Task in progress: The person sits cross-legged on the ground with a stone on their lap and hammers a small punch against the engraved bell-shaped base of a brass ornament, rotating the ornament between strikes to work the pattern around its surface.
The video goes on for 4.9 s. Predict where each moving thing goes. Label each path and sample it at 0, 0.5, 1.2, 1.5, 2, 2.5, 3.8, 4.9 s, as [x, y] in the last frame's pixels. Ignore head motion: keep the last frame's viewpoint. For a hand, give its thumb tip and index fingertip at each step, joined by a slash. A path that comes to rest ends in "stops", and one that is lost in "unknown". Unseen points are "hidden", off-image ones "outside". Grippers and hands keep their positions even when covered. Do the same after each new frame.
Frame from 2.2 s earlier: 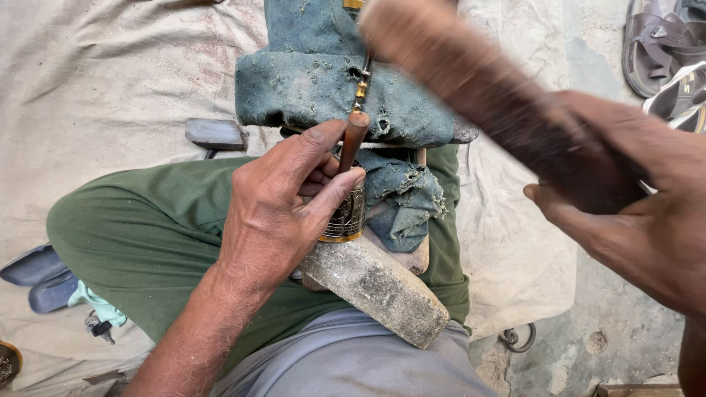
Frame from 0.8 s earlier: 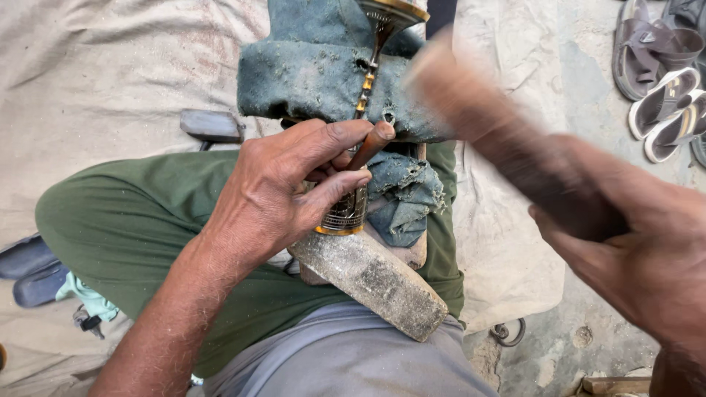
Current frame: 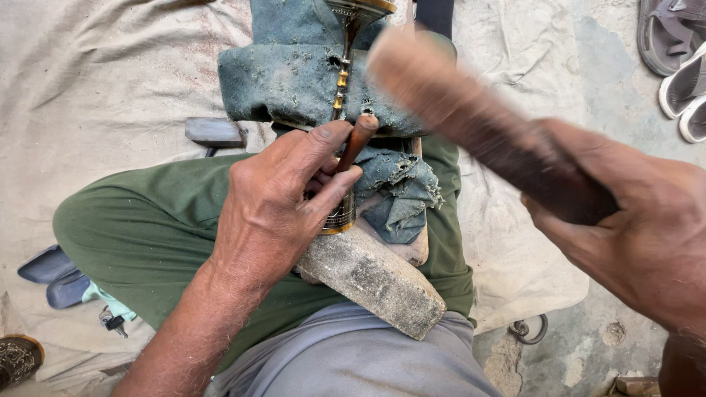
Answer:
wooden mallet stick: [491, 127] [481, 146] [551, 107] [611, 140] [535, 117] [518, 119] [527, 158] [490, 154]
small engraving punch: [356, 141] [361, 147] [367, 143] [352, 170] [341, 175] [348, 171] [354, 182] [355, 169]
left hand: [356, 176]/[347, 121] [359, 177]/[356, 123] [360, 179]/[370, 122] [363, 188]/[365, 140] [351, 195]/[339, 155] [352, 192]/[346, 151] [355, 194]/[357, 156] [355, 199]/[357, 150]
right hand: [533, 203]/[537, 134] [521, 203]/[531, 134] [529, 207]/[557, 149] [517, 218]/[548, 171] [516, 225]/[543, 128] [513, 220]/[552, 110] [514, 237]/[559, 145] [509, 225]/[524, 133]

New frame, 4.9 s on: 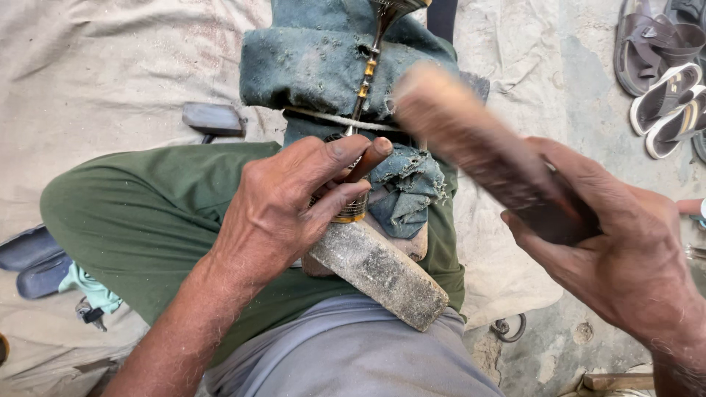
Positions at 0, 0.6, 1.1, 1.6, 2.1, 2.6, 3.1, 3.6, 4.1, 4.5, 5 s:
wooden mallet stick: [494, 154] [551, 119] [608, 112] [579, 121] [536, 206] [553, 134] [521, 145] [477, 153] [501, 146] [532, 133] [566, 124]
small engraving punch: [367, 161] [368, 159] [370, 161] [372, 161] [324, 150] [380, 162] [383, 167] [386, 168] [387, 164] stops
left hand: [364, 191]/[372, 143] [364, 192]/[371, 142] [367, 189]/[377, 144] [362, 191]/[369, 146] [341, 177]/[333, 129] [369, 191]/[375, 150] [372, 194]/[387, 153] [378, 193]/[391, 151] [377, 192]/[396, 149] [379, 188]/[399, 147] [371, 189]/[380, 149]
right hand: [509, 222]/[528, 136] [527, 221]/[562, 151] [533, 210]/[565, 153] [522, 225]/[538, 155] [428, 213]/[452, 189] [479, 215]/[490, 182] [517, 204]/[521, 173] [506, 195]/[515, 167] [510, 194]/[515, 167] [512, 193]/[518, 163] [513, 190]/[522, 160]

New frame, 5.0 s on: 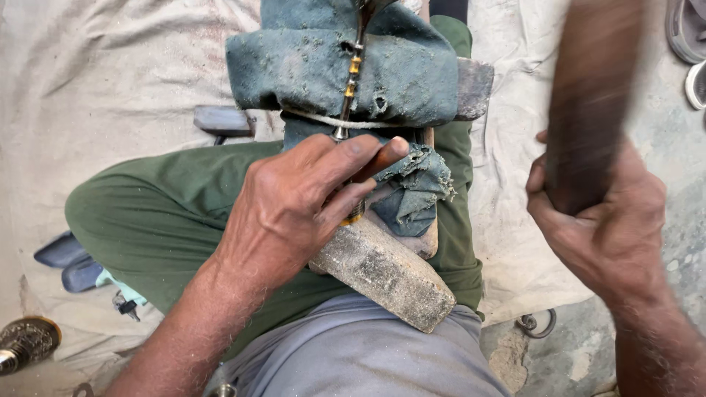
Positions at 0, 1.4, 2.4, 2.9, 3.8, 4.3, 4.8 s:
wooden mallet stick: [592, 105] [514, 133] [518, 209] [503, 193] [532, 189] [569, 112] [617, 49]
small engraving punch: [383, 159] [379, 158] [252, 170] [219, 173] [281, 157] [344, 141] [370, 135]
engraved brass goblet ornament: [346, 110] [346, 110] [335, 124] [336, 127] [350, 118] [342, 96] [342, 96]
left hand: [372, 188]/[378, 146] [373, 186]/[376, 143] [344, 201]/[321, 150] [239, 161]/[220, 141] [286, 197]/[266, 152] [347, 181]/[340, 128] [368, 179]/[373, 114]
right hand: [532, 181]/[541, 148] [536, 182]/[540, 142] [427, 203]/[451, 196] [423, 197]/[448, 187] [432, 197]/[456, 189] [500, 183]/[520, 140] [581, 157]/[596, 118]

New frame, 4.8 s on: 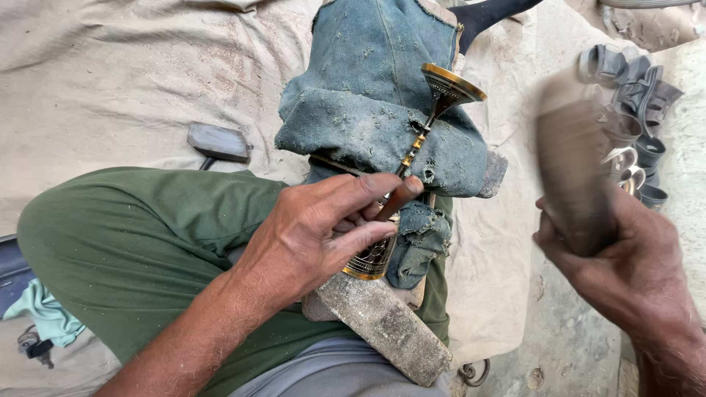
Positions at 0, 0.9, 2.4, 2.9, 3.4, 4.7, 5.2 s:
wooden mallet stick: [574, 165] [522, 199] [569, 169] [650, 140] [566, 160] [617, 149] [571, 151]
small engraving punch: [398, 200] [405, 206] [398, 199] [407, 199] [397, 180] [406, 184] [408, 186]
left hand: [388, 238]/[406, 183] [392, 240]/[407, 190] [390, 236]/[406, 183] [390, 234]/[403, 183] [391, 218]/[399, 156] [395, 223]/[414, 164] [395, 225]/[417, 167]
right hand: [541, 240]/[556, 213] [571, 240]/[572, 198] [575, 236]/[582, 189] [569, 246]/[577, 197] [528, 240]/[541, 210] [555, 220]/[562, 193] [555, 225]/[565, 189]

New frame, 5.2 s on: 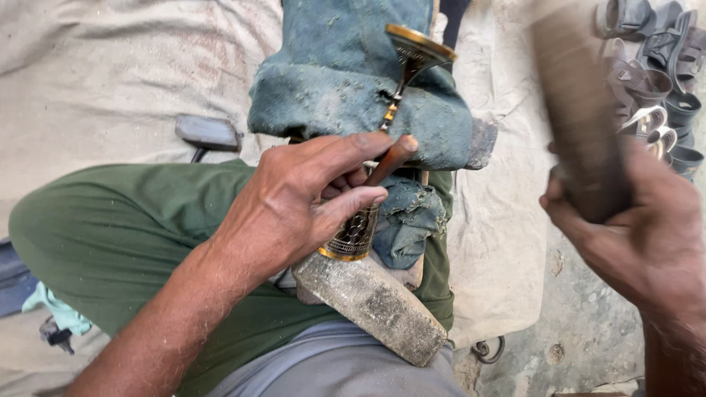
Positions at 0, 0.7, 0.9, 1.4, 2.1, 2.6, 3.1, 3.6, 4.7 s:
wooden mallet stick: [576, 110] [639, 202] [562, 174] [494, 222] [499, 232] [533, 224] [491, 226] [528, 243] [484, 193]
small engraving punch: [390, 161] [384, 164] [380, 193] [397, 218] [404, 220] [401, 217] [397, 220] [324, 167] [384, 191]
engraved brass goblet ornament: [385, 128] [385, 128] [385, 128] [385, 128] [385, 128] [385, 128] [385, 128] [370, 146] [370, 147]
left hand: [380, 204]/[398, 141] [388, 199]/[404, 138] [375, 225]/[384, 174] [376, 242]/[403, 207] [379, 244]/[417, 205] [377, 241]/[419, 206] [377, 243]/[417, 209] [335, 206]/[328, 151] [375, 220]/[389, 169]
right hand: [560, 193]/[571, 153] [554, 224]/[577, 192] [503, 248]/[516, 211] [505, 260]/[517, 231] [509, 256]/[526, 235] [505, 249]/[516, 230] [507, 253]/[524, 234] [416, 259]/[427, 241] [541, 230]/[546, 197]

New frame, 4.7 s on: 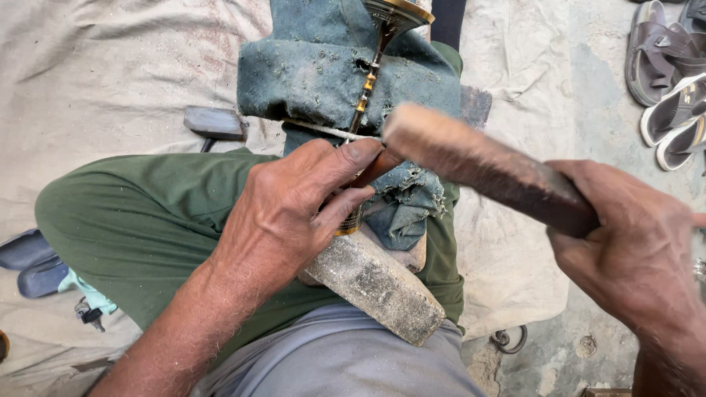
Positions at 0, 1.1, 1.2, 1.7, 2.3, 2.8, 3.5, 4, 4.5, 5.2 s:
wooden mallet stick: [491, 171] [539, 120] [484, 164] [569, 113] [496, 152] [502, 152] [604, 104] [522, 138] [576, 128] [610, 114]
small engraving punch: [376, 168] [377, 163] [378, 168] [372, 157] [377, 158] [379, 160] [381, 159] [377, 161] [364, 168] [362, 160]
left hand: [368, 198]/[379, 144] [365, 198]/[377, 144] [364, 199]/[375, 144] [368, 194]/[377, 132] [369, 196]/[376, 138] [369, 197]/[382, 143] [368, 195]/[379, 139] [366, 195]/[376, 141] [373, 182]/[378, 132] [364, 194]/[371, 141]
right hand: [554, 208]/[558, 171] [535, 213]/[538, 169] [532, 211]/[538, 168] [537, 211]/[553, 180] [559, 207]/[559, 160] [547, 211]/[553, 171] [548, 204]/[551, 164] [555, 198]/[567, 156] [529, 218]/[549, 184] [519, 213]/[542, 184]

